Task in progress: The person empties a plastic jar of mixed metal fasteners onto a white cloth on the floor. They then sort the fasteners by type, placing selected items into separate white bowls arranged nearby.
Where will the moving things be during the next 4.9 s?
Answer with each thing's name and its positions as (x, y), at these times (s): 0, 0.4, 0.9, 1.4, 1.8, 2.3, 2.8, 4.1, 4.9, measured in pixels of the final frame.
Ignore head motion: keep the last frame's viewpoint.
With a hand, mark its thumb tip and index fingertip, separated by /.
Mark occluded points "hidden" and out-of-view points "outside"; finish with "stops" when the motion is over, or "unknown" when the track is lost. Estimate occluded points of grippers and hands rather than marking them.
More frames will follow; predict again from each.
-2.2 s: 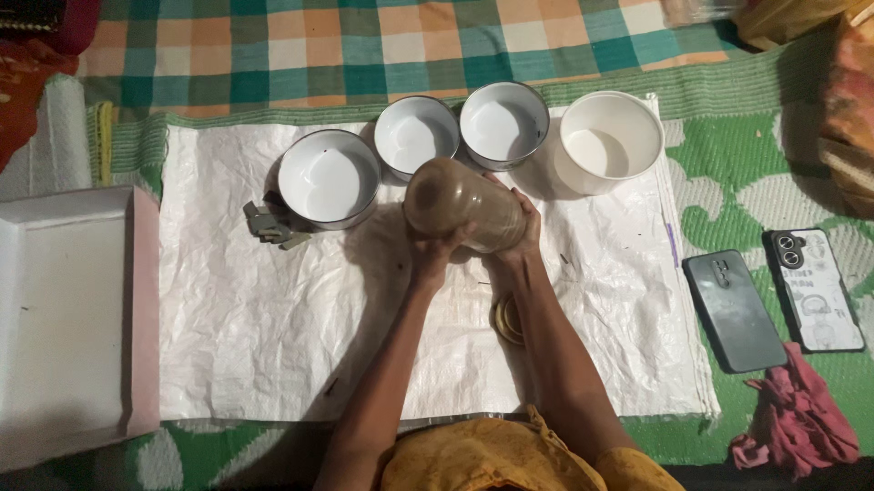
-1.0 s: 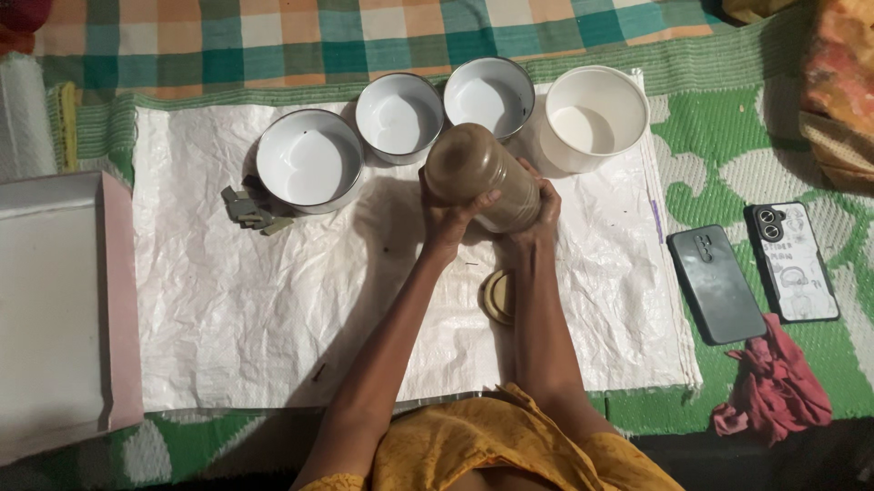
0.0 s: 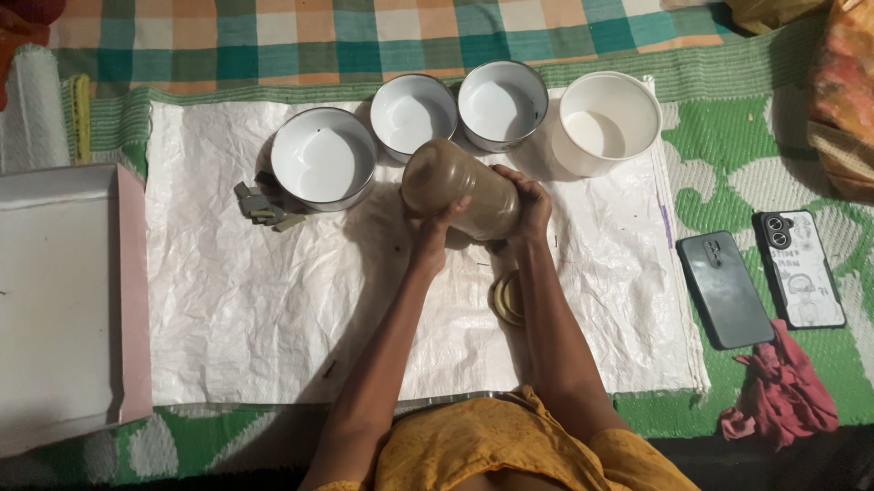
translucent plastic jar: (460, 190) (450, 193) (432, 204) (421, 213) (401, 213) (377, 218) (351, 228) (411, 258) (470, 241)
yellow jar lid: (509, 297) (509, 297) (509, 297) (509, 297) (509, 297) (509, 297) (509, 297) (509, 297) (539, 263)
pile of mixed metal fasteners: hidden (491, 244) (485, 247) (474, 247) (458, 241) (449, 240) (428, 237) (472, 261) (472, 261)
left hand: (466, 202)/(437, 175) (447, 206)/(417, 185) (423, 213)/(397, 194) (404, 222)/(374, 189) (384, 222)/(344, 205) (357, 230)/(322, 204) (334, 241)/(305, 224) (415, 284)/(385, 249) (489, 267)/(443, 209)
right hand: (523, 184)/(502, 172) (515, 183)/(487, 172) (500, 183)/(468, 176) (503, 181)/(464, 177) (510, 179)/(472, 173) (515, 178)/(476, 171) (512, 174)/(475, 169) (540, 240)/(525, 222) (535, 292)/(557, 227)

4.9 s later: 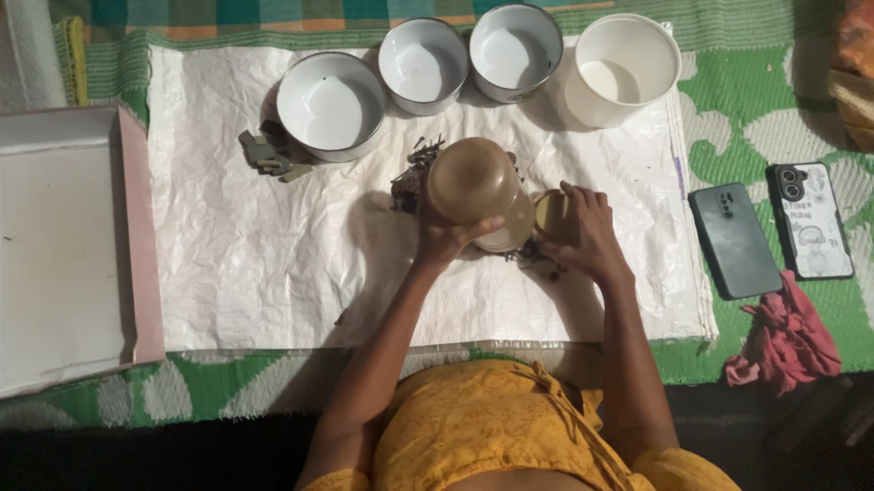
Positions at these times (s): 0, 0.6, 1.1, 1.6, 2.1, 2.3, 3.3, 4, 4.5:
translucent plastic jar: (479, 194) (534, 151) (534, 89) (469, 80) (469, 91) (472, 80) (447, 122) (340, 149) (229, 136)
yellow jar lid: (554, 214) (584, 194) (595, 189) (582, 165) (564, 150) (555, 148) (588, 136) (629, 165) (625, 162)
left hand: (499, 220)/(452, 159) (556, 188)/(513, 106) (564, 130)/(510, 48) (490, 105)/(431, 50) (501, 137)/(436, 60) (503, 136)/(437, 51) (394, 132)/(417, 116) (280, 157)/(305, 136) (163, 105)/(189, 102)
right hand: (540, 249)/(565, 183) (566, 220)/(599, 163) (573, 217)/(618, 160) (576, 192)/(597, 148) (565, 165)/(575, 140) (558, 165)/(568, 137) (630, 144)/(584, 122) (679, 163)/(636, 153) (658, 163)/(650, 159)

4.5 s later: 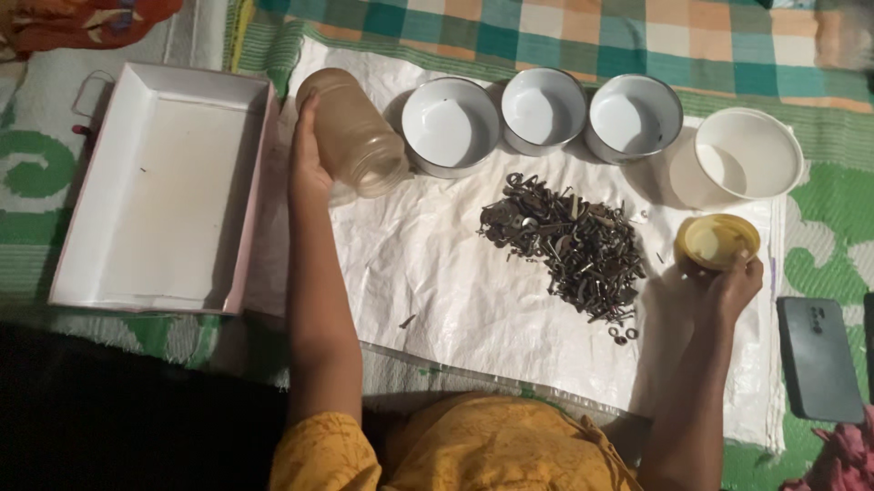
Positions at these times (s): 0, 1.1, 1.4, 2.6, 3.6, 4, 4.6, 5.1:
translucent plastic jar: (351, 131) (374, 127) stops
yellow jar lid: (717, 241) (714, 231) (702, 222) (447, 203) stops
pile of mixed metal fasteners: (571, 240) (571, 240) (571, 240) (571, 229) (565, 230) (565, 228) (588, 225) (586, 224)
left hand: (310, 93)/(324, 94) (348, 94)/(308, 100) (360, 102)/(305, 99) (486, 251)/(486, 238) (540, 203)/(528, 181) (536, 195)/(530, 178) (526, 190)/(522, 170) (509, 194)/(508, 173)
right hand: (747, 250)/(737, 244) (728, 243)/(736, 239) (722, 237)/(719, 233) (519, 244)/(532, 212) (599, 234)/(641, 217) (593, 218)/(630, 199) (532, 178)/(553, 154) (516, 177)/(516, 155)

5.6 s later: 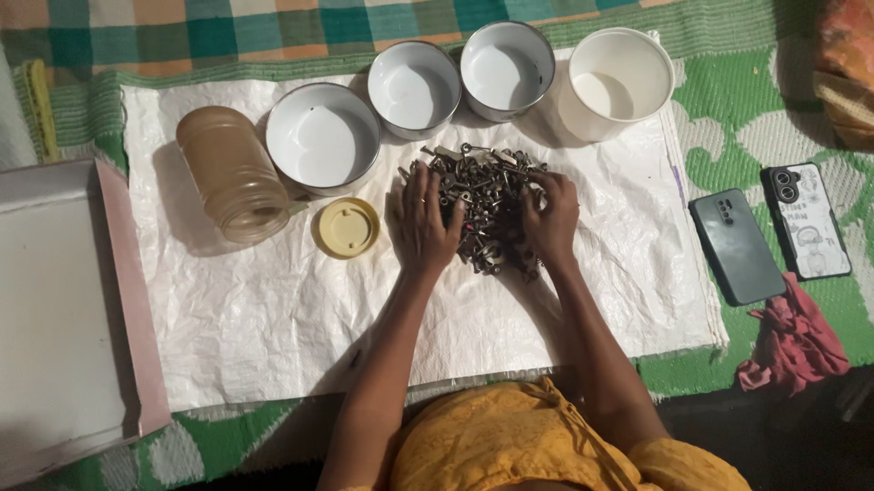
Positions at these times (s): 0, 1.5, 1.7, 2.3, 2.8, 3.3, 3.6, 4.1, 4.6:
left hand: (458, 201)/(432, 172) (437, 225)/(421, 192) (446, 228)/(432, 197) (464, 258)/(462, 237) (451, 249)/(450, 248) (456, 239)/(451, 214) (455, 239)/(450, 209) (451, 230)/(445, 214) (451, 229)/(444, 215)
right hand: (522, 190)/(529, 176) (531, 221)/(537, 197) (524, 217)/(527, 197) (482, 251)/(475, 219) (518, 266)/(510, 253) (483, 227)/(475, 204) (482, 231)/(478, 214) (564, 204)/(570, 199) (527, 194)/(532, 190)

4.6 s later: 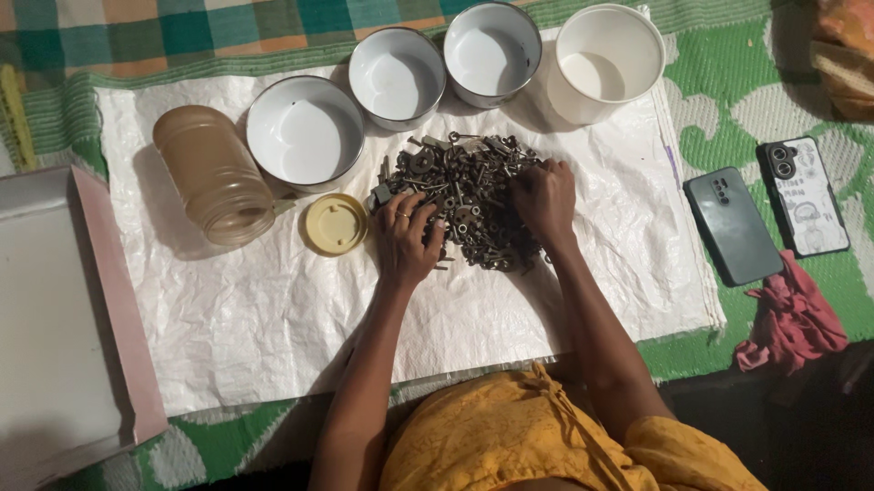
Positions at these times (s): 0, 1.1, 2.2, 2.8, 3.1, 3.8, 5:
left hand: (439, 222)/(432, 208) (382, 213)/(427, 198) (376, 218)/(422, 200) (376, 218)/(424, 198) (377, 219)/(423, 198) (385, 216)/(426, 199) (396, 216)/(418, 202)
right hand: (516, 183)/(521, 178) (483, 192)/(485, 183) (423, 229)/(426, 215) (457, 198)/(465, 199) (456, 190)/(468, 192) (544, 173)/(534, 162) (417, 228)/(423, 216)

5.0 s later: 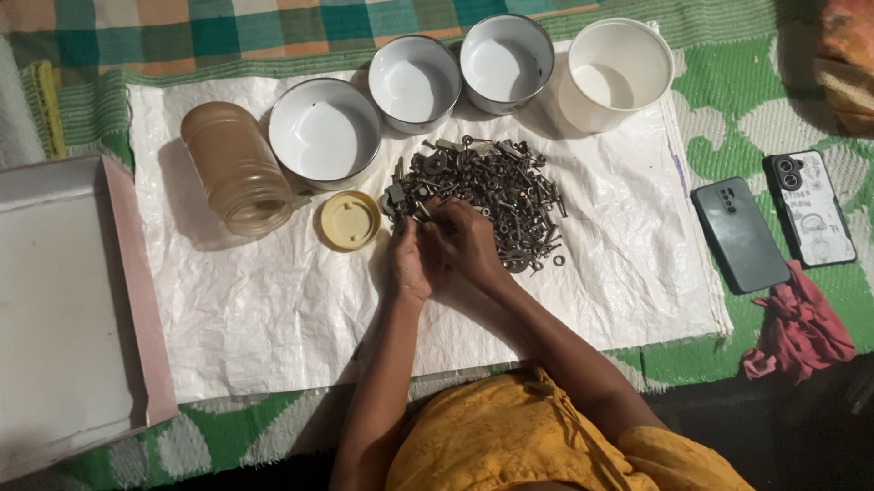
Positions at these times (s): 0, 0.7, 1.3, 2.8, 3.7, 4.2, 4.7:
handful of long bolts: (422, 213) (432, 222) (428, 224) (392, 242) (392, 232) (397, 233) (400, 235)
left hand: (409, 217)/(431, 204) (412, 217)/(441, 207) (412, 218)/(438, 206) (371, 237)/(399, 223) (367, 231)/(393, 215) (373, 233)/(368, 221) (376, 232)/(403, 217)
right hand: (430, 227)/(435, 217) (528, 172)/(534, 170) (488, 168)/(491, 160) (420, 180)/(399, 171) (422, 225)/(419, 217) (410, 228)/(405, 216) (523, 197)/(524, 190)

